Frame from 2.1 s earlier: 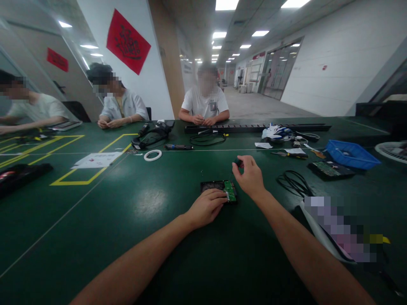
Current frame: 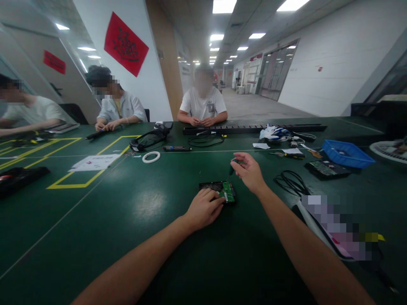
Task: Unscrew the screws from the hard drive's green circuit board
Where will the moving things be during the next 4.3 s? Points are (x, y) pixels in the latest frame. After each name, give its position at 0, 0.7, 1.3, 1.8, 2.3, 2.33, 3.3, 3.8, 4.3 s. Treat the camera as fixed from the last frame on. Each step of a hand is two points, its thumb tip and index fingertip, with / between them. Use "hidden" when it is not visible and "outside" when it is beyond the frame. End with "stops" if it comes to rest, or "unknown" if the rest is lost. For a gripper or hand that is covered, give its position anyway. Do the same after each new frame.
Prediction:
left hand: (221, 206)/(226, 199) (224, 211)/(228, 200) (233, 218)/(228, 200) (228, 217)/(225, 200) (227, 216)/(225, 200) stops
right hand: (233, 162)/(234, 155) (234, 162)/(230, 163) (232, 164)/(230, 167) (236, 162)/(230, 164) (236, 160)/(229, 160) (235, 161)/(228, 160) (232, 163)/(227, 163) stops

